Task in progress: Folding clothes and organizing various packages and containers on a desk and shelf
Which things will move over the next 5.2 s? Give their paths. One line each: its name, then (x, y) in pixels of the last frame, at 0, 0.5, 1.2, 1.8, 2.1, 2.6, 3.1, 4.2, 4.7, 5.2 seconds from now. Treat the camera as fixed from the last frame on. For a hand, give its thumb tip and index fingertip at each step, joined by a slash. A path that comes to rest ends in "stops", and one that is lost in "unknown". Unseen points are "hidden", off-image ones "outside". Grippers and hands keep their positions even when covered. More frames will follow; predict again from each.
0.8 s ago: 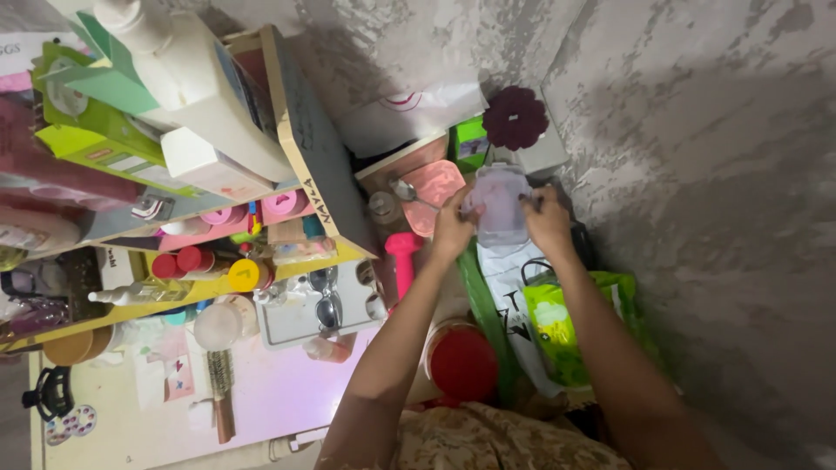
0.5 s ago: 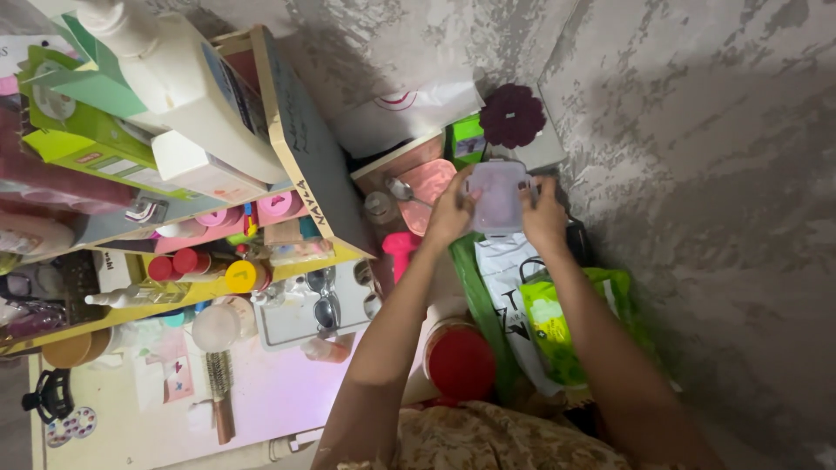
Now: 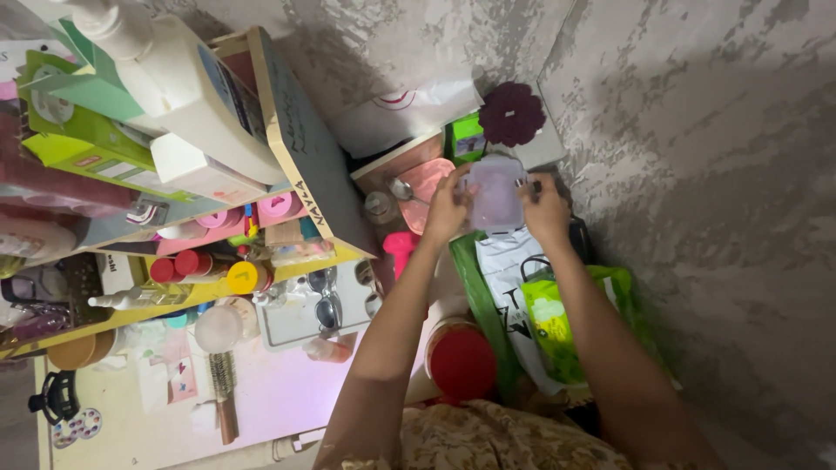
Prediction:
left hand: (478, 184)/(472, 162) (462, 195)/(467, 177) (471, 191)/(469, 181) (482, 200)/(467, 187) (484, 205)/(468, 190) (476, 205)/(467, 197) (480, 197)/(467, 188) (479, 198)/(465, 167) (486, 206)/(481, 157) (489, 209)/(492, 158)
right hand: (524, 188)/(532, 181) (524, 184)/(528, 184) (522, 184)/(528, 185) (524, 190)/(525, 189) (522, 196)/(523, 191) (518, 197)/(519, 191) (501, 216)/(520, 176) (499, 233)/(518, 182) (516, 227)/(525, 182) (507, 230)/(522, 181)

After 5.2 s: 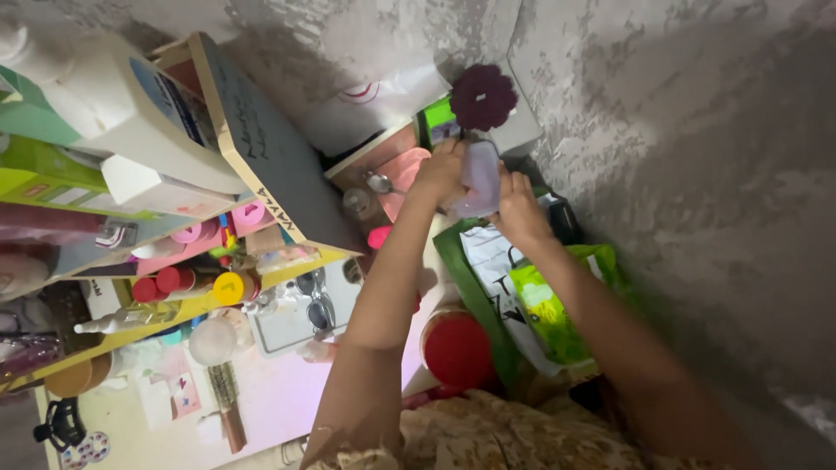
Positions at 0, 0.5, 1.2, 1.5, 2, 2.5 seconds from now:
left hand: (470, 196)/(468, 143) (474, 195)/(464, 147) (446, 126)/(449, 159) (445, 127)/(450, 159) (442, 139)/(449, 144) (447, 152)/(452, 152)
right hand: (490, 215)/(499, 164) (472, 231)/(485, 160) (449, 205)/(501, 159) (456, 204)/(501, 158) stops

